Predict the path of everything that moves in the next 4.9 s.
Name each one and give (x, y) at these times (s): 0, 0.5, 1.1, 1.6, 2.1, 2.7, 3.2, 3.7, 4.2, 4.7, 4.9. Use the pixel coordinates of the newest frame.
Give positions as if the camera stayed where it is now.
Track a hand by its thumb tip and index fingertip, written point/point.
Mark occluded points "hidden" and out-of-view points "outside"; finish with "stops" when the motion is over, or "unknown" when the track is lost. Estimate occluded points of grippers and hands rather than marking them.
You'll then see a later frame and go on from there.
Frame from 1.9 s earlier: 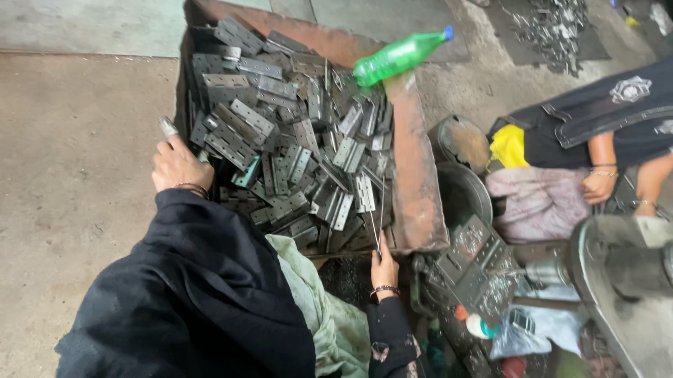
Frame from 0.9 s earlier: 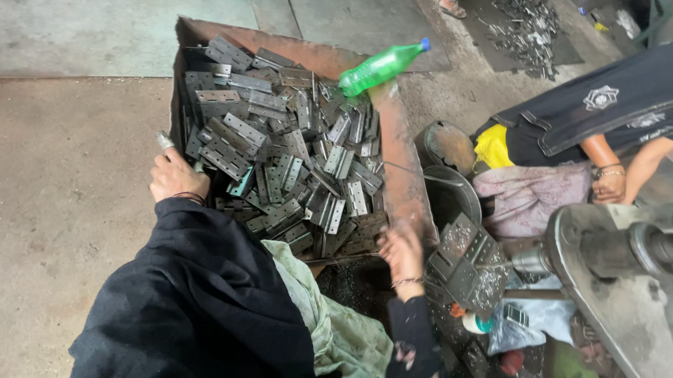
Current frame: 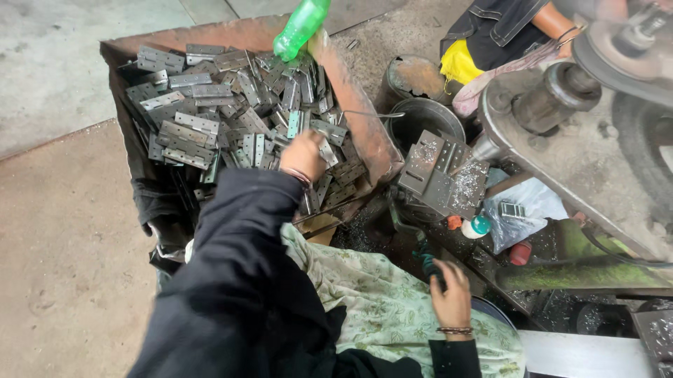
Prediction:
drill press lever with green grip: (433, 273) (423, 273) (422, 273) (429, 275) (418, 270) (406, 283) (406, 279) (403, 275) (404, 277) (414, 268) (417, 264)
steel butt hinge: hidden (294, 176) (353, 167) (440, 197) (437, 180) (436, 171) (440, 164) (437, 164) (435, 165) (417, 200) (416, 204)
left hand: (322, 158)/(324, 133) (301, 196)/(298, 180) (337, 173)/(325, 156) (432, 231)/(434, 218) (411, 216)/(411, 209) (413, 210)/(411, 204) (420, 198)/(421, 190) (419, 193)/(415, 188) (423, 187)/(422, 180) (418, 209)/(413, 204) (411, 222)/(415, 209)
right hand: (432, 283)/(436, 264) (425, 285)/(437, 261) (416, 286)/(430, 263) (418, 289)/(433, 264) (408, 290)/(427, 265) (398, 291)/(420, 270) (397, 295)/(418, 273) (396, 293)/(418, 273) (397, 291)/(421, 269) (400, 287)/(420, 269) (406, 284)/(425, 267)

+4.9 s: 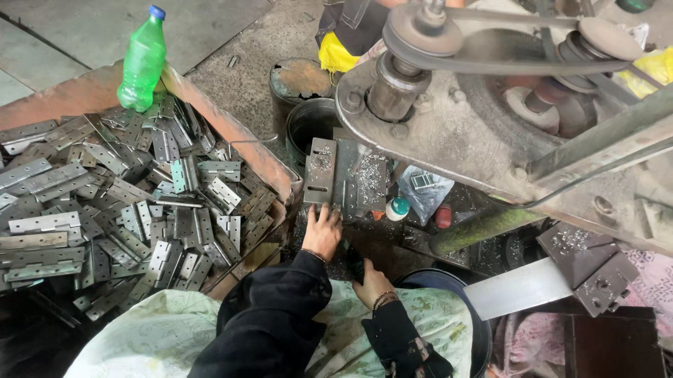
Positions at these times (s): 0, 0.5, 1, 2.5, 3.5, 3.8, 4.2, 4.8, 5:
drill press lever with green grip: (355, 267) (369, 287) hidden (354, 279) (344, 285) (357, 272) stops
steel butt hinge: (332, 213) (355, 221) (347, 205) (342, 171) (333, 161) (339, 160) stops
steel butt hinge: hidden hidden hidden hidden hidden hidden hidden (197, 261) (212, 249)
left hand: (336, 229)/(337, 215) (339, 227)/(336, 217) (336, 221)/(335, 201) (338, 200)/(336, 190) (338, 200)/(337, 188) (303, 214)/(294, 198) (236, 246)/(213, 245) (236, 255)/(209, 254) (237, 254)/(210, 254)
right hand: (354, 289)/(368, 265) (362, 243)/(375, 224) (361, 234)/(359, 216) (348, 299)/(361, 274) (356, 293)/(368, 265) (351, 291)/(363, 271) (353, 287)/(365, 265) stops

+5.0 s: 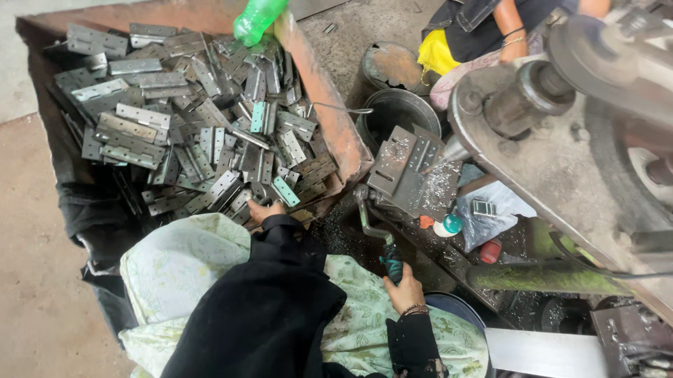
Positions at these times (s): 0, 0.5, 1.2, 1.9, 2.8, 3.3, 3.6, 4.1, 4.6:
drill press lever with green grip: (393, 268) (392, 269) (391, 266) (383, 269) (380, 272) (378, 269) (381, 268) (381, 264) (389, 265)
steel butt hinge: (261, 195) (371, 186) (399, 185) (410, 171) (411, 163) (410, 155) (413, 159) (417, 150) (398, 188)
left hand: (282, 208)/(257, 199) (378, 205)/(361, 177) (390, 212)/(391, 202) (396, 197)/(397, 187) (389, 202)/(391, 190) (394, 189)/(394, 178) (396, 188)/(399, 175) (403, 175)/(405, 164) (388, 211)/(389, 197)

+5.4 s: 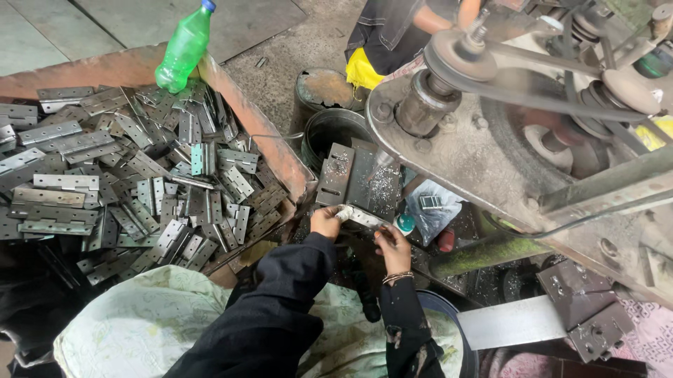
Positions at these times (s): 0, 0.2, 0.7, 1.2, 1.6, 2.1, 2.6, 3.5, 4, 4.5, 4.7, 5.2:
drill press lever with green grip: (366, 295) (366, 295) (357, 290) (349, 285) (348, 288) (351, 282) (352, 275) (379, 278) stops
steel butt hinge: (364, 218) (368, 203) (357, 205) (357, 188) (359, 180) (360, 170) (359, 166) (379, 161) stops
left hand: (349, 213)/(347, 206) (346, 206)/(341, 193) (351, 227)/(350, 217) (348, 216)/(348, 206) (354, 205)/(352, 196) (354, 194)/(351, 188) (353, 196)/(351, 191) (329, 198)/(327, 174) (191, 106)/(174, 90) (222, 150)/(217, 126) (234, 159)/(243, 135) (265, 204)/(277, 189)
right hand: (375, 238)/(381, 230) (382, 223)/(388, 218) (360, 254)/(366, 238) (346, 299)/(360, 277) (347, 302)/(364, 279) (347, 296)/(362, 277) (344, 295)/(359, 276) (310, 307)/(311, 289) outside outside outside outside

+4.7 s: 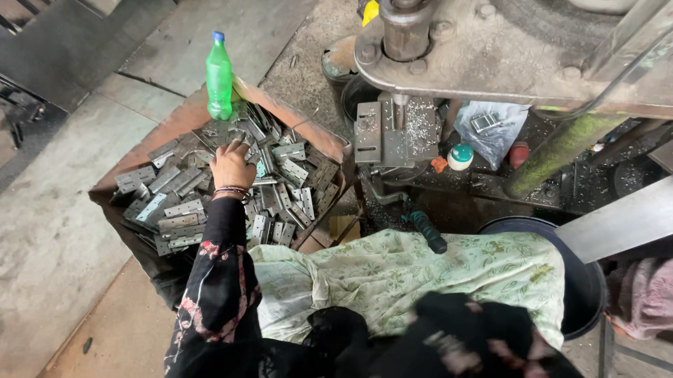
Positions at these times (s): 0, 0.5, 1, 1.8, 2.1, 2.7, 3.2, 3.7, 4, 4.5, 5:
drill press lever with green grip: (428, 232) (428, 232) (428, 232) (419, 237) (417, 242) (424, 237) (425, 247) (426, 243) (417, 243) (409, 242) (405, 253)
steel butt hinge: hidden hidden hidden (253, 206) (265, 215) (338, 196) (361, 199) (384, 166) (383, 161) (381, 155) (384, 154)
left hand: (248, 166)/(248, 144) (293, 196)/(299, 181) (259, 211)/(257, 208) (264, 207)/(253, 212) (276, 214)/(264, 214) (316, 205)/(305, 196) (338, 210)/(325, 199) (367, 173)/(355, 160) (372, 176)/(368, 162) (376, 176)/(373, 169) (382, 178)/(378, 175)
right hand: outside (420, 335)/(414, 340) (419, 244)/(421, 231) (405, 246)/(412, 228) (409, 249)/(415, 230) (427, 252)/(427, 230) (430, 256)/(429, 235) (428, 253)/(429, 232) (420, 254)/(421, 232) (406, 263)/(415, 234) (394, 256)/(407, 227)

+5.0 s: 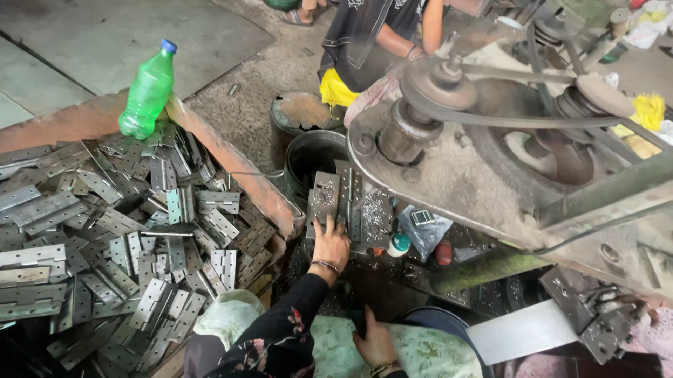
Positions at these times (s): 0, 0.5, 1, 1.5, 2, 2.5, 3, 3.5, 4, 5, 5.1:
drill press lever with green grip: (357, 318) (357, 313) (355, 322) (357, 314) (362, 301) (357, 306) (367, 323) (360, 317) (353, 312) (359, 312) (359, 312)
steel butt hinge: (350, 212) (347, 198) (348, 200) (347, 187) (347, 202) (339, 233) (372, 225) (340, 220) (343, 209) (347, 195) (345, 193)
left hand: (347, 239)/(340, 232) (342, 234)/(339, 224) (342, 229)/(340, 216) (344, 217)/(343, 205) (344, 230)/(338, 221) (338, 256)/(337, 244) (350, 224)/(351, 217) (337, 245)/(335, 232) (340, 232)/(336, 225) (341, 221)/(336, 217) (339, 220)/(335, 214)
right hand: (349, 323)/(363, 291) (352, 326)/(367, 298) (352, 321)/(368, 296) (351, 320)/(368, 293) (356, 316)/(370, 289) (359, 309)/(374, 282) (374, 246)/(379, 237) (353, 260)/(351, 237) (351, 322)/(365, 292) (350, 327)/(366, 300) (351, 327)/(367, 301)

